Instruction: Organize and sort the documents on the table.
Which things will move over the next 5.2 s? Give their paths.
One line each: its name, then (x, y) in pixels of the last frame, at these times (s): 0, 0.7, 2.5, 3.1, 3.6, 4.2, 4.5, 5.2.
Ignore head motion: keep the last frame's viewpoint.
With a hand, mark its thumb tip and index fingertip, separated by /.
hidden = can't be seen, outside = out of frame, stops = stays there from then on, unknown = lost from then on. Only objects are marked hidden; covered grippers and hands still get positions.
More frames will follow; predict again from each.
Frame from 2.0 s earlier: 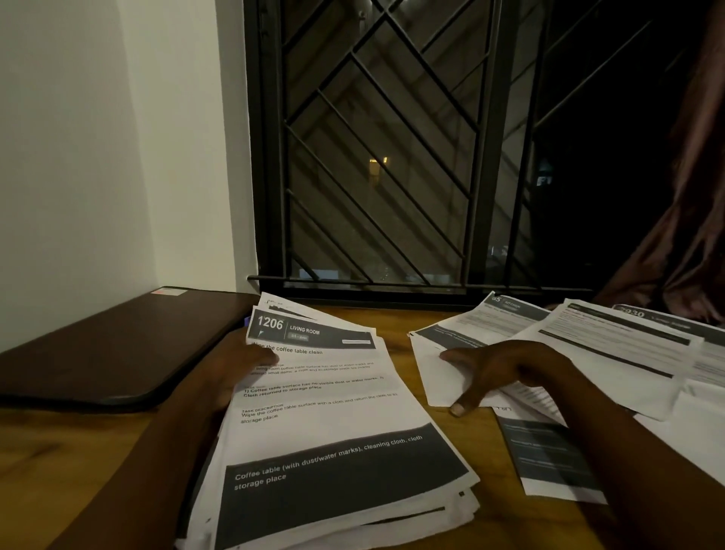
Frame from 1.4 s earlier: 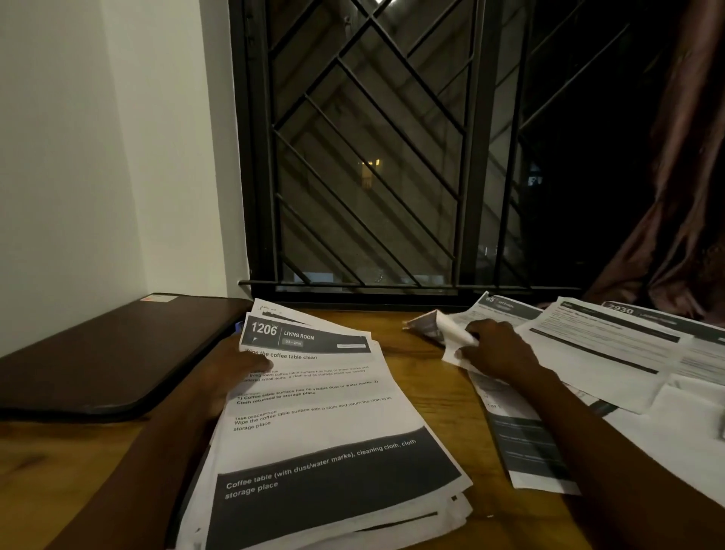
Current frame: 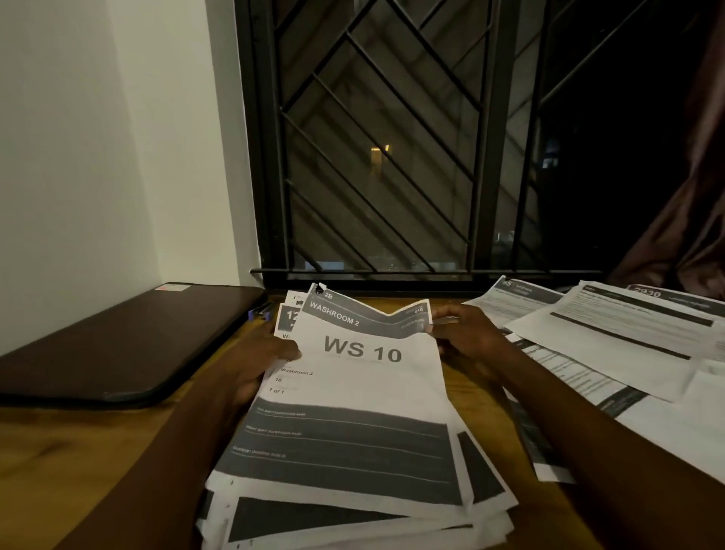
thick stack of printed documents: (351, 454) (389, 420) (391, 422) (381, 435) (388, 423) (369, 408) (376, 408) (364, 419)
WS 10 washroom sheet: (351, 397) (388, 403) (391, 410) (369, 512) hidden hidden hidden hidden
family photo wall task sheet: (595, 391) (595, 391) (639, 392) (373, 407) (385, 391) (368, 391) (373, 388) (403, 482)
85 kitchen task sheet: (510, 301) (510, 301) (510, 301) (510, 301) (510, 301) (553, 306) (516, 304) (371, 393)
left hand: (302, 356)/(311, 332) (335, 350)/(342, 337) (334, 355)/(336, 346) (328, 331)/(335, 348) (300, 328)/(308, 329) (301, 339)/(308, 329) (306, 346)/(315, 332) (311, 323)/(320, 325)
right hand: (421, 325)/(421, 321) (433, 319)/(446, 304) (535, 350)/(544, 338) (321, 299)/(328, 331) (418, 343)/(449, 329) (445, 331)/(466, 303) (504, 345)/(509, 334) (373, 438)/(367, 436)

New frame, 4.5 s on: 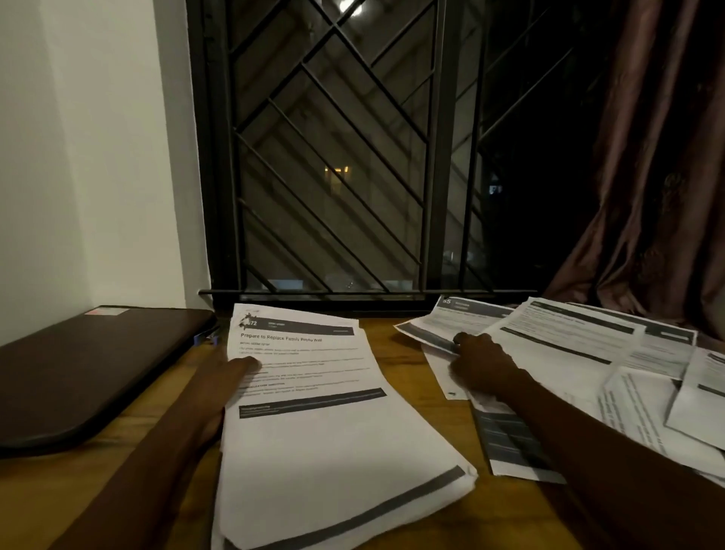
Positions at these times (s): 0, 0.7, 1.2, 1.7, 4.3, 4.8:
thick stack of printed documents: (328, 433) (315, 447) (317, 435) (328, 430) (337, 452) (327, 436)
family photo wall task sheet: (323, 414) (350, 508) hidden hidden hidden hidden
85 kitchen task sheet: (455, 325) (299, 417) (322, 422) (328, 421) hidden hidden
WS 17 living room sheet: (504, 431) (504, 431) (504, 431) (529, 422) (338, 417) (323, 413)
2683 living room task sheet: (629, 414) (629, 414) (629, 414) (629, 414) (629, 414) (674, 427)
left hand: (256, 372)/(266, 357) (261, 347)/(271, 349) (269, 374)/(274, 371) (272, 374)/(266, 372) (279, 369)/(283, 359) (279, 372)/(270, 365)
right hand: (452, 363)/(456, 352) (320, 467)/(315, 465) (384, 362)/(385, 346) (459, 365)/(476, 340) unknown

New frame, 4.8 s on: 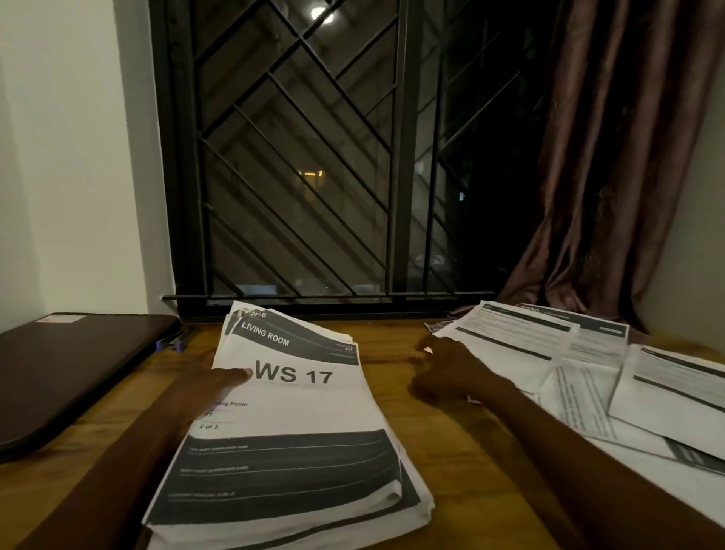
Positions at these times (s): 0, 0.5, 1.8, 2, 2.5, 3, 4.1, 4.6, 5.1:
thick stack of printed documents: (292, 437) (320, 431) (287, 462) (287, 462) (275, 473) (271, 468) (273, 435) (266, 437) (259, 450)
WS 17 living room sheet: (289, 414) (311, 416) (231, 481) (231, 482) (218, 488) (185, 477) (168, 477) (165, 479) (146, 479)
2683 living room task sheet: (572, 403) (526, 382) (324, 422) (321, 426) (317, 441) (252, 453) hidden hidden hidden
pre-wash sorting task sheet: (507, 344) (532, 340) (390, 343) (388, 340) (398, 355) (289, 374) (292, 410) (285, 407) (220, 407)
WS 11 kitchen sheet: hidden hidden (370, 283) (364, 284) (358, 310) (358, 310) (341, 302) (373, 275) (329, 347)
left hand: (243, 374)/(235, 368) (274, 373)/(275, 364) (265, 383)/(274, 367) (266, 380)/(276, 367) (269, 370)/(276, 362) (204, 337)/(214, 347) (230, 383)/(230, 366) (236, 384)/(241, 363) (200, 379)/(213, 361)
right hand: (414, 388)/(416, 343) (447, 345)/(437, 333) (313, 371)/(363, 334) (315, 346)/(365, 324) (324, 330)/(326, 326) (283, 423)/(267, 424) (366, 321)/(394, 319) (433, 255)/(428, 252) (369, 289)/(365, 289)

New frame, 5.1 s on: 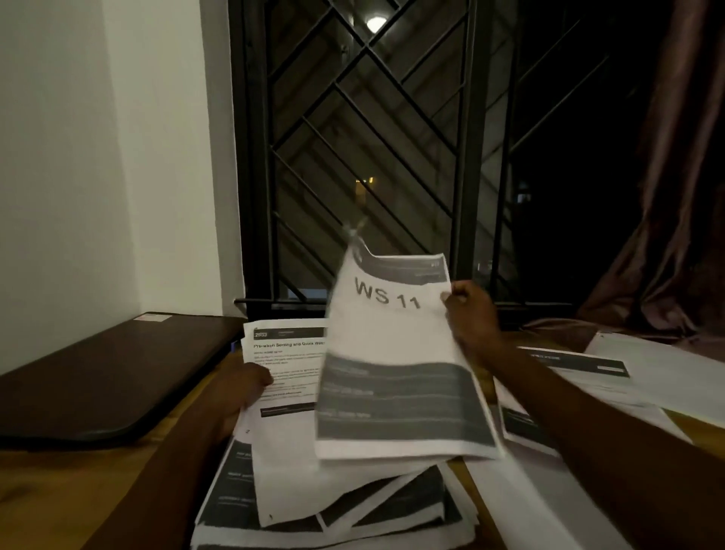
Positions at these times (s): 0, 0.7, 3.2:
thick stack of printed documents: (328, 459) (352, 451) (341, 465)
WS 17 living room sheet: (232, 482) (249, 483) hidden
WS 11 kitchen sheet: (397, 357) (363, 423) hidden
2930 living room task sheet: (578, 391) (602, 415) (338, 356)
WS 12 kitchen sheet: (544, 505) (544, 505) (425, 462)
left hand: (273, 383)/(284, 366) (294, 384)/(297, 380) (307, 379)/(302, 376)
right hand: (440, 298)/(436, 298) (480, 393)/(497, 368) (324, 305)/(308, 284)

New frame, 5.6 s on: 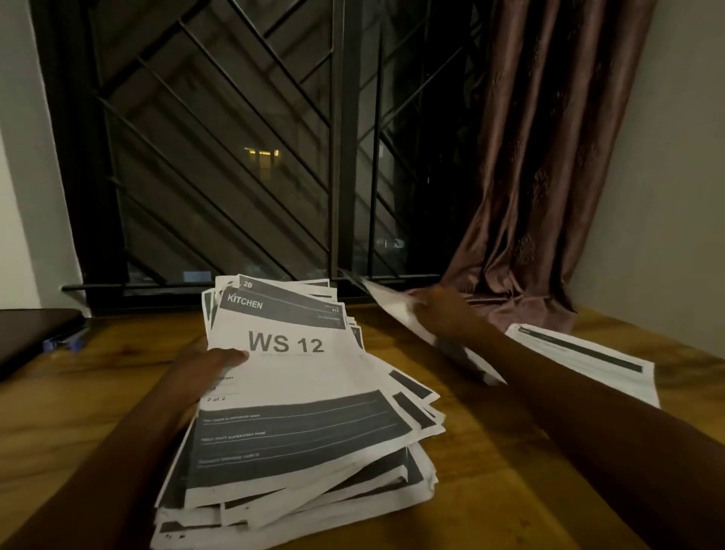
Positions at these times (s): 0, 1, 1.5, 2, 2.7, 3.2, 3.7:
thick stack of printed documents: (294, 420) (300, 425) (284, 426) (288, 424) (290, 407) (262, 310) (242, 282)
WS 15 balcony sheet: (419, 323) (316, 398) (289, 399) (291, 401) hidden hidden hidden
cold relief powder task sheet: (589, 365) (589, 365) (507, 350) (447, 338) (269, 400) (248, 282) (167, 277)
left hand: (249, 356)/(247, 344) (254, 353)/(245, 348) (229, 359)/(229, 348) (234, 354)/(230, 346) (223, 347)/(230, 331) (201, 248)/(204, 227) (179, 189)/(162, 157)
right hand: (416, 302)/(416, 302) (354, 336)/(373, 342) unknown

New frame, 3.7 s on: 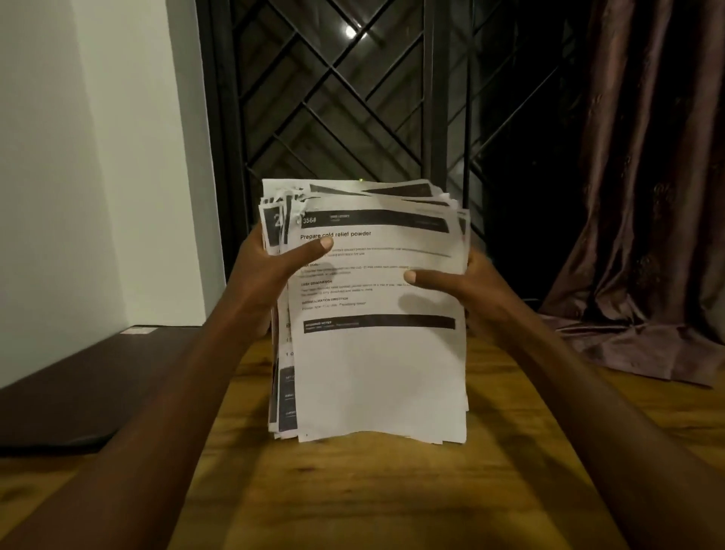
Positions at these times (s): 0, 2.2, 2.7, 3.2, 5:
thick stack of printed documents: (367, 312) hidden (281, 368) (352, 413) (356, 413)
WS 15 balcony sheet: hidden hidden (260, 361) (346, 395) (600, 414)
cold relief powder task sheet: (379, 323) hidden (233, 388) stops

